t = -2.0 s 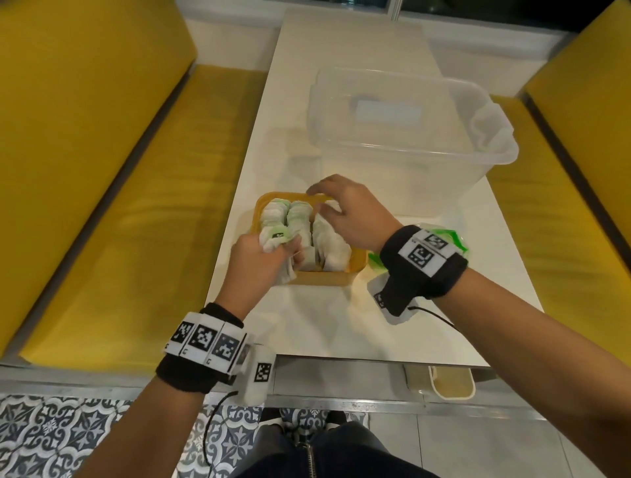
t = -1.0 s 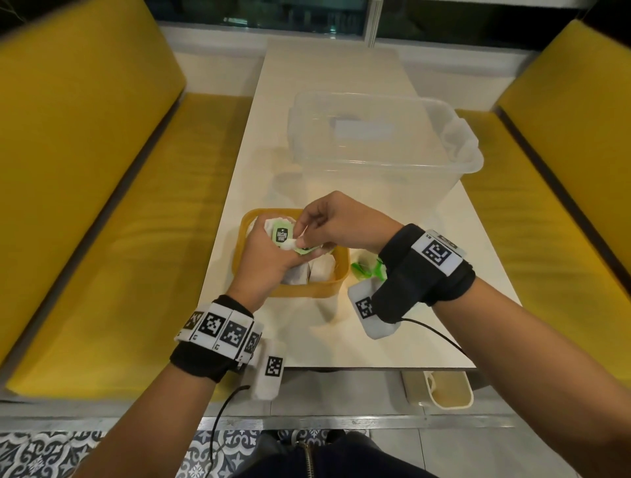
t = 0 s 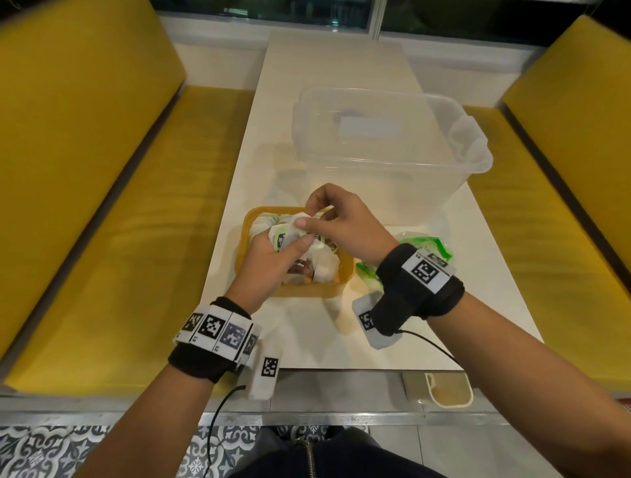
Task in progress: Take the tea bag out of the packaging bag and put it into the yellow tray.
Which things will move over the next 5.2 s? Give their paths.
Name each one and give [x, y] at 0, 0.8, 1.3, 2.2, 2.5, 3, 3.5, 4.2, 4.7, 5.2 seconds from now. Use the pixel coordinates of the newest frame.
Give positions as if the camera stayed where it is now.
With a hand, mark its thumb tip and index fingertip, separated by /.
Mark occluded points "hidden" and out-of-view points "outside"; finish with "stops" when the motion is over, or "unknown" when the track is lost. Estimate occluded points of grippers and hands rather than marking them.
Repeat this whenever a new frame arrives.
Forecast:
small bunch of white tea bags: [282, 238] [269, 245] [278, 234] [292, 218] [294, 216] [294, 222] [297, 225] [299, 227] stops
white tea bag with green tag: [307, 227] [318, 263] hidden hidden hidden hidden hidden [324, 274] stops
left hand: [310, 233]/[308, 225] [292, 245]/[284, 249] [286, 243]/[290, 250] [302, 226]/[300, 232] [305, 228]/[313, 230] [305, 227]/[318, 228] [312, 226]/[324, 225] [312, 230]/[325, 231] [318, 235]/[331, 235] [314, 227]/[313, 230]
right hand: [297, 220]/[309, 212] [324, 259]/[323, 262] [319, 264]/[318, 265] [321, 253]/[318, 242] [321, 253]/[320, 233] [323, 247]/[325, 227] [323, 242]/[321, 228] [348, 246]/[345, 251] [350, 238]/[346, 235] [335, 216]/[329, 217]

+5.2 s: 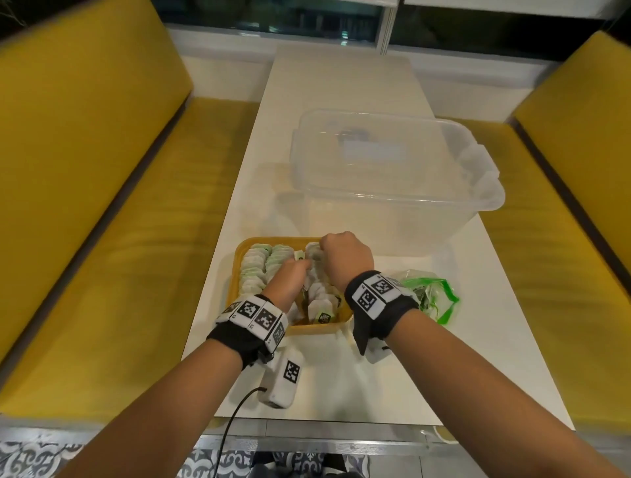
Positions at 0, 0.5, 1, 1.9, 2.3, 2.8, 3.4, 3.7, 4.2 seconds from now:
small bunch of white tea bags: [300, 257] [302, 256] [301, 258] [307, 290] [288, 303] [250, 314] [254, 319] [244, 309] [225, 301]
left hand: [311, 260]/[311, 261] [317, 260]/[325, 264] [319, 263]/[331, 268] [316, 304]/[324, 301] [297, 286]/[307, 287] [249, 315]/[256, 325] [254, 317]/[273, 314] [246, 308]/[264, 306] [235, 296]/[250, 299]
right hand: [334, 250]/[327, 249] [343, 241]/[330, 233] [352, 254]/[342, 240] [326, 290]/[335, 298] [331, 287]/[332, 287] [274, 300]/[270, 293] [288, 297]/[288, 283] [291, 304]/[291, 300] [275, 297]/[276, 302]

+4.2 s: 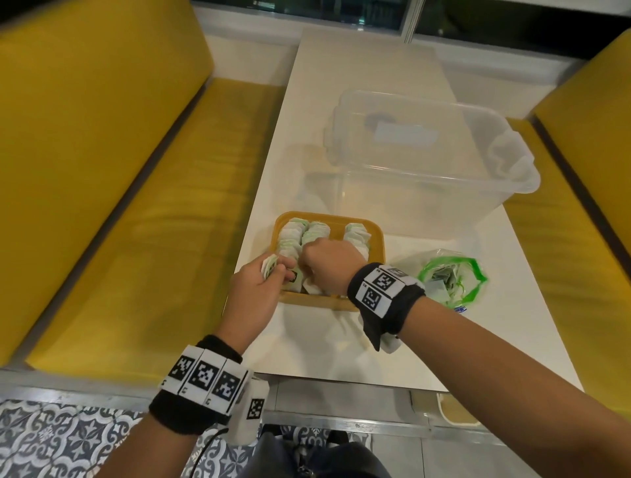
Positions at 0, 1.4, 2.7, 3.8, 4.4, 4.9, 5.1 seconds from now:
small bunch of white tea bags: [269, 265] [260, 264] [288, 236] [291, 273] [295, 281] stops
white tea bag with green tag: hidden hidden [320, 244] [316, 276] stops
left hand: [278, 261]/[294, 264] [279, 269]/[284, 262] [309, 228]/[309, 229] [294, 269]/[294, 270] [289, 273]/[292, 273] [304, 275]/[262, 234] [310, 280]/[275, 244]
right hand: [312, 267]/[311, 272] [318, 268]/[317, 252] [317, 243]/[317, 229] [332, 267]/[324, 272] [374, 234]/[370, 237] [361, 227]/[366, 231] [345, 233]/[351, 233]

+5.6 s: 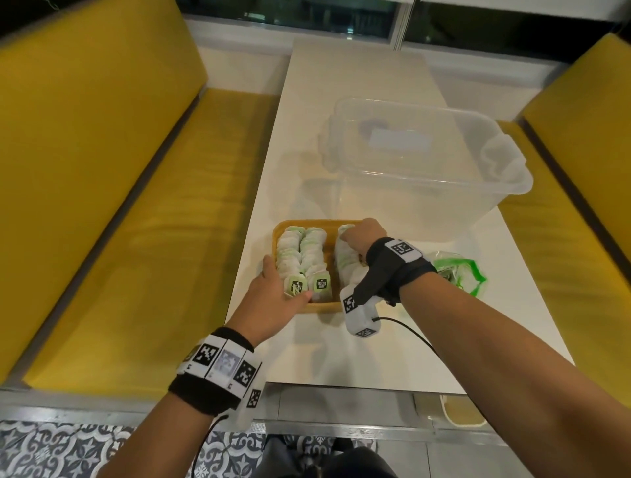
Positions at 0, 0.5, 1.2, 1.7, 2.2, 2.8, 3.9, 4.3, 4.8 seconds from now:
clear and green packaging bag: [456, 275] [456, 275] [456, 275] [456, 275] [456, 275] [456, 275] [456, 275] [456, 275] [448, 290]
left hand: [314, 291]/[283, 260] [335, 307]/[281, 244] [334, 305]/[280, 246] [334, 305]/[281, 247] [324, 303]/[281, 245] [285, 276]/[289, 262] [292, 278]/[297, 257] [290, 262]/[288, 263] [327, 269]/[339, 261]
right hand: [344, 232]/[350, 237] [348, 241]/[358, 239] [345, 274]/[349, 267] [333, 241]/[343, 245] [344, 243]/[345, 245] [353, 237]/[350, 235] [334, 252]/[315, 255] [368, 243]/[353, 243] [459, 257]/[458, 265]

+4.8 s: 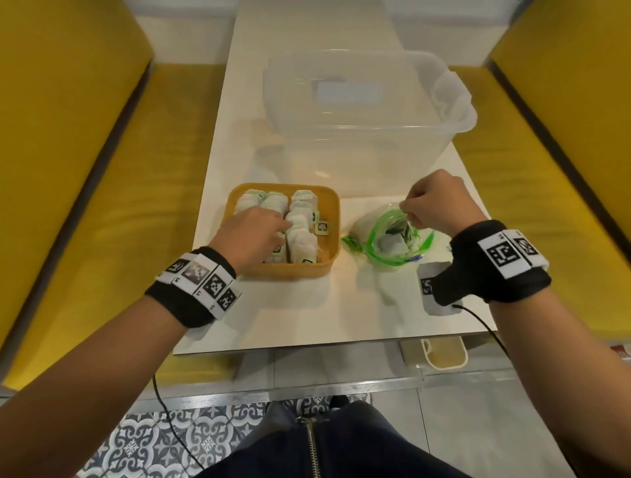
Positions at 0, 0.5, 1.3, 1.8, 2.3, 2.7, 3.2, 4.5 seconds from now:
white tea bag with green tag: hidden hidden [388, 233] [381, 199] [285, 190] [269, 242] [272, 246] hidden
white tea bag: hidden hidden [399, 235] [396, 204] [347, 178] [297, 214] [290, 209] hidden
left hand: [278, 233]/[291, 224] [367, 236]/[371, 218] [370, 238]/[380, 216] [386, 203]/[387, 191] [281, 187]/[281, 175] [263, 237]/[266, 229] [261, 240]/[271, 236] [297, 262]/[294, 254]
right hand: [408, 204]/[407, 213] [385, 241]/[385, 246] [398, 243]/[403, 236] [394, 202]/[384, 198] [346, 178]/[346, 189] [301, 218]/[311, 222] [297, 208]/[294, 205] [302, 253]/[306, 257]

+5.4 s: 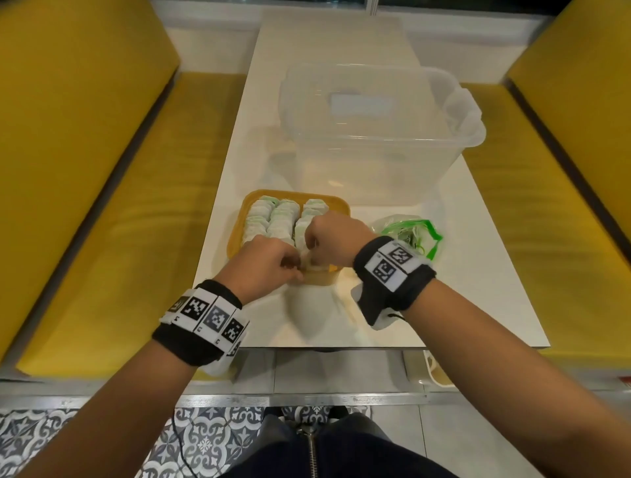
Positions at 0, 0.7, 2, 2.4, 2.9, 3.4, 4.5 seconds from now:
clear and green packaging bag: [409, 239] [408, 241] [375, 246] [378, 246] [375, 256] stops
bunch of green-tagged tea bags: hidden hidden hidden [394, 236] [407, 203] [323, 240] [218, 224]
white tea bag with green tag: hidden hidden hidden hidden hidden [312, 214] [283, 212]
left hand: [304, 275]/[299, 268] [390, 247]/[403, 232] [372, 235]/[393, 212] [371, 227]/[386, 207] [388, 159]/[410, 182] [326, 226]/[335, 228] [237, 218]/[237, 212]
right hand: [313, 255]/[312, 248] [420, 253]/[402, 238] [374, 244]/[374, 240] [396, 235]/[406, 244] [404, 202]/[400, 202] [326, 225]/[319, 198] [287, 213]/[286, 207]

